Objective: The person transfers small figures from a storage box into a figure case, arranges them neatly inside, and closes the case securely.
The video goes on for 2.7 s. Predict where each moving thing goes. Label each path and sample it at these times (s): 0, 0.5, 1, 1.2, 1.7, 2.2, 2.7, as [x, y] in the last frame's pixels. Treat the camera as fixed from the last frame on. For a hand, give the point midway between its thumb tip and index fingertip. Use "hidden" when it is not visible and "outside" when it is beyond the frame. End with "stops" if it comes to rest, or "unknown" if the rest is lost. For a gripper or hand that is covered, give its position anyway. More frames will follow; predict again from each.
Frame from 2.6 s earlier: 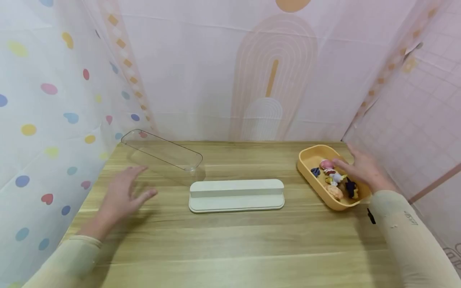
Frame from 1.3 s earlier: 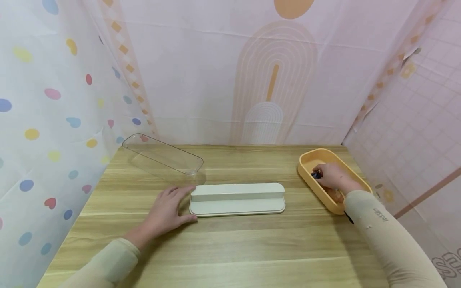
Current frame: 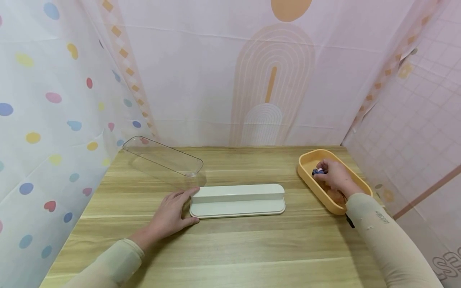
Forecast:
small dark blue figure: [318, 172] [319, 176] [315, 176] [315, 174] [314, 174] [315, 164] [255, 170]
right hand: [304, 172] [305, 177] [301, 175] [302, 174] [301, 175] [300, 164] [244, 172]

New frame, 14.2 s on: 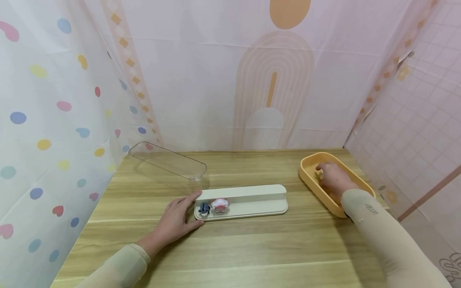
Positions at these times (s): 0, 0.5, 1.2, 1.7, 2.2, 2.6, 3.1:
yellow figure with white hat: [320, 174] [320, 174] [325, 172] [327, 173] [328, 169] [308, 162] [263, 183]
right hand: [307, 174] [307, 170] [309, 168] [311, 172] [311, 167] [293, 161] [249, 179]

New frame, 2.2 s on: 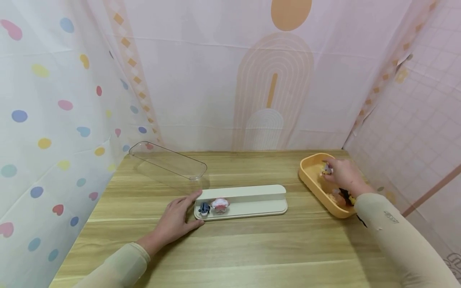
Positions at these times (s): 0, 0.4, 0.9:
yellow figure with white hat: [327, 170] [308, 163] [263, 183]
right hand: [310, 167] [292, 162] [249, 179]

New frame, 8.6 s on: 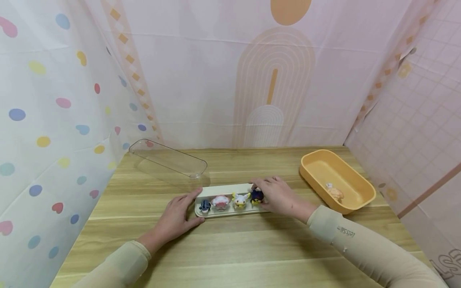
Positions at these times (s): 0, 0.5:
right hand: [244, 193] [274, 176]

